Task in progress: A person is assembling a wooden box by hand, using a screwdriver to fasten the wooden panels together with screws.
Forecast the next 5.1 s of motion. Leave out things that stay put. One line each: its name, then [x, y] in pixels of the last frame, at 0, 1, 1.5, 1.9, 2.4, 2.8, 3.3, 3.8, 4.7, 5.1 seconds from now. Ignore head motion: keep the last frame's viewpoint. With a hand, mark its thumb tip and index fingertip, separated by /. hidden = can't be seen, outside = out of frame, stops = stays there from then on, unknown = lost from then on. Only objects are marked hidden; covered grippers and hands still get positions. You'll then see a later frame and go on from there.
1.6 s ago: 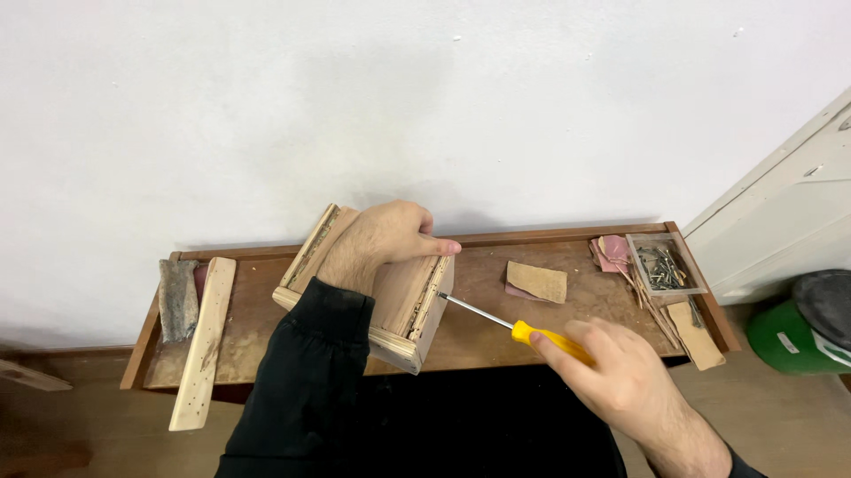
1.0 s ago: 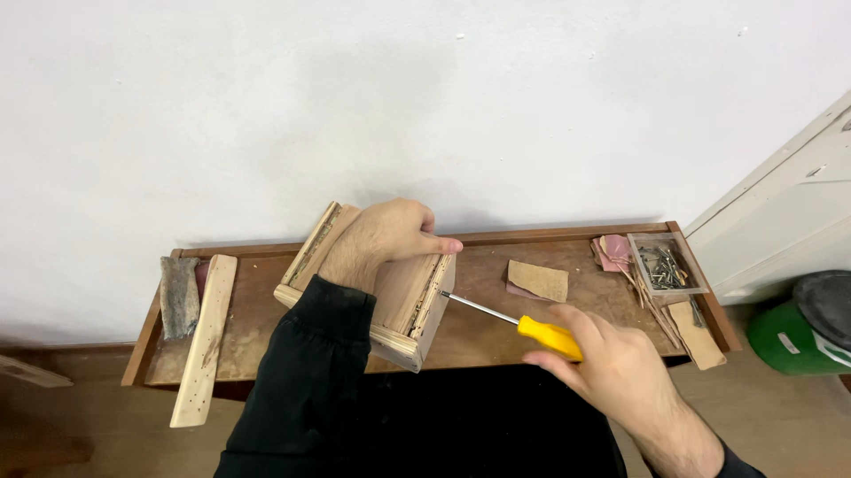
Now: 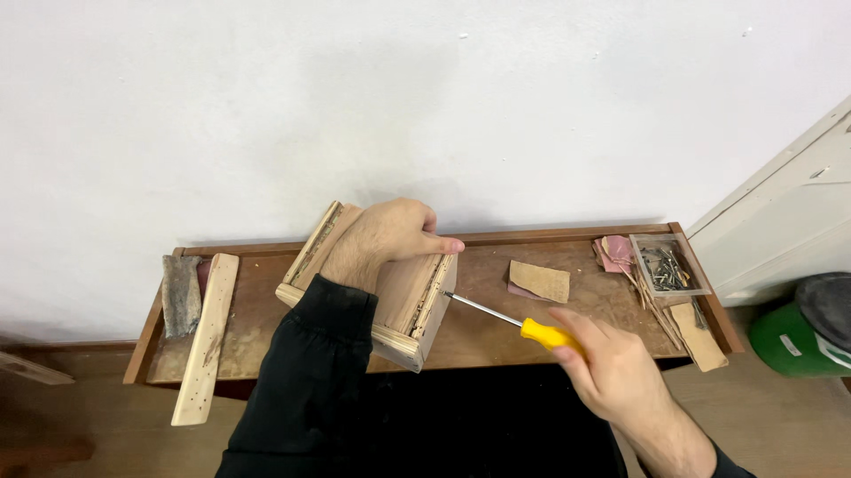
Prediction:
yellow-handled screwdriver: [531, 328] [532, 331] [533, 330] [533, 330] [536, 327] [538, 328] [543, 324] [538, 296] [522, 303] [522, 303]
small metal screw: [447, 293] [448, 293] [448, 293] [450, 294] [448, 293] [449, 295] [450, 293] [450, 293] [448, 276] [479, 280]
right hand: [544, 355]/[554, 311] [530, 362]/[562, 329] [532, 350]/[565, 322] [544, 343]/[558, 337] [569, 330]/[562, 332] [535, 338]/[553, 324] [544, 332]/[552, 317] [532, 303]/[545, 298] [453, 277]/[457, 292] [487, 283]/[488, 282]

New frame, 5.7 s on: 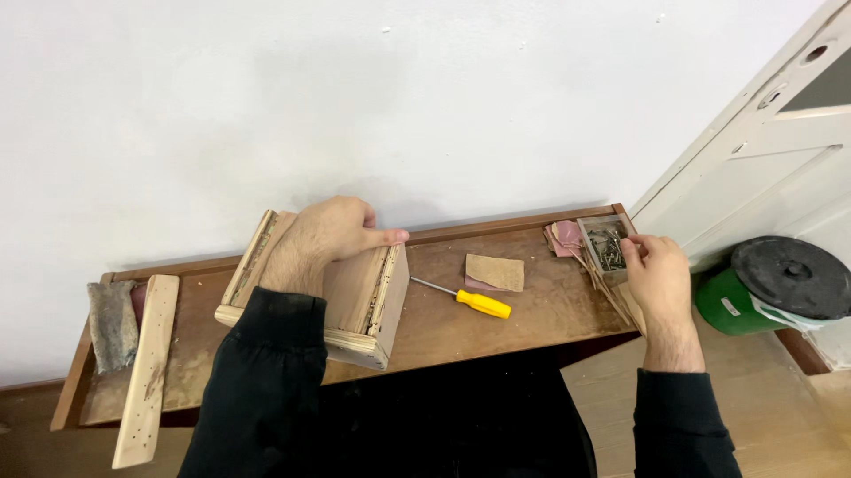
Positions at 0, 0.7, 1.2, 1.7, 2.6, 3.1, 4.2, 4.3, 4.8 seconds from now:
yellow-handled screwdriver: [464, 297] [462, 299] [462, 326] [455, 334] [443, 339] [447, 333] [457, 327] [456, 327] [464, 325]
right hand: [620, 242]/[628, 246] [477, 308]/[482, 293] [496, 318]/[485, 319] [487, 314]/[490, 344] [488, 336]/[484, 320] [493, 332]/[481, 310] [500, 333]/[499, 311] [496, 337]/[492, 304] [509, 325]/[497, 305]

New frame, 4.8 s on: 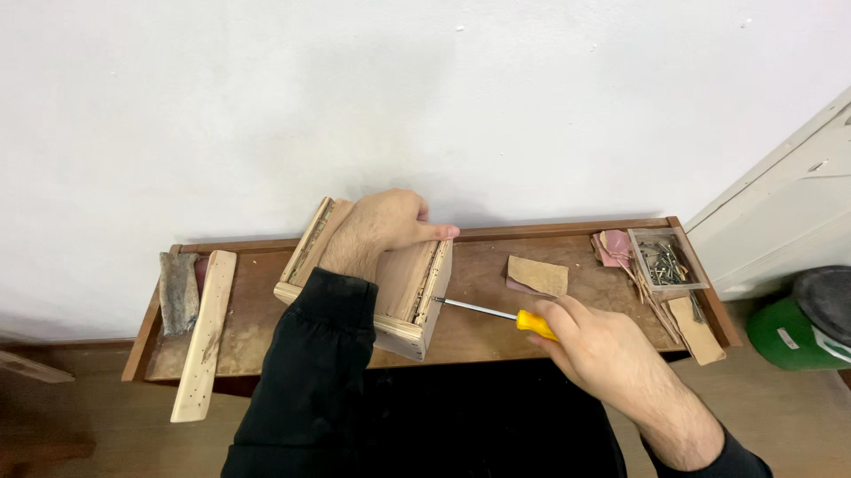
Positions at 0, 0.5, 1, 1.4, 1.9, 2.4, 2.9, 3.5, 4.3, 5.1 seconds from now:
yellow-handled screwdriver: [527, 320] [528, 314] [528, 309] [530, 303] [530, 306] [529, 315] stops
right hand: [549, 331]/[539, 309] [535, 331]/[533, 302] [542, 328]/[537, 291] [544, 319]/[541, 288] [542, 318]/[543, 289] [549, 319]/[540, 302] [552, 326]/[538, 306] [532, 332]/[533, 297] [531, 333]/[540, 309] [541, 324]/[541, 309]

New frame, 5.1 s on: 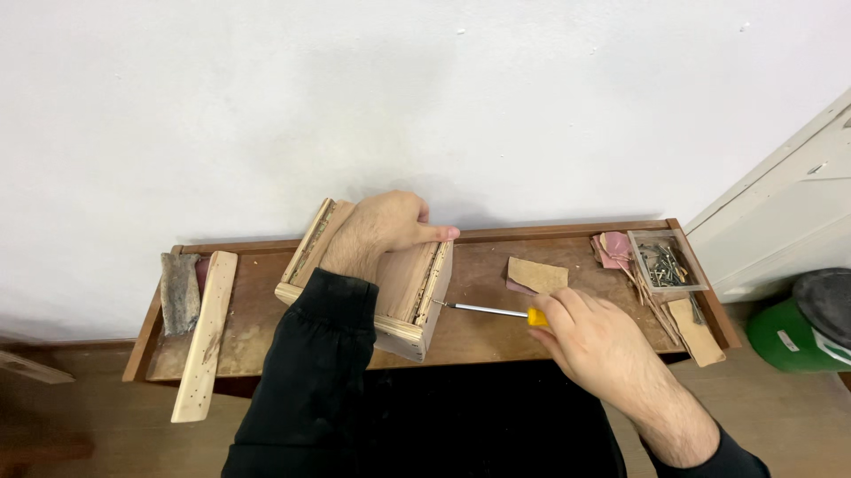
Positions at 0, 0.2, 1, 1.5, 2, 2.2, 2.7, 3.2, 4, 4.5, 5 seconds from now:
yellow-handled screwdriver: [536, 316] [535, 320] [535, 320] [537, 309] [512, 305] [504, 302] stops
right hand: [542, 324]/[542, 310] [538, 328]/[537, 307] [534, 330]/[539, 313] [534, 321]/[541, 304] [511, 317]/[520, 308] [505, 312]/[515, 306] [454, 304]/[451, 304] [448, 310]/[447, 312] [620, 281]/[624, 279] [662, 262]/[675, 262] [503, 323]/[512, 302]

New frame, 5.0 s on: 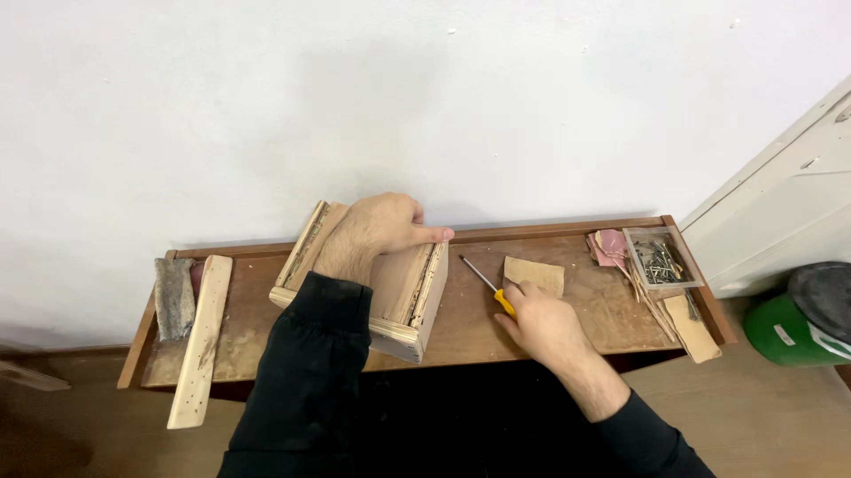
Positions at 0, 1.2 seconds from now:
yellow-handled screwdriver: [501, 296] [511, 343]
right hand: [499, 323]/[508, 301] [509, 344]/[545, 368]

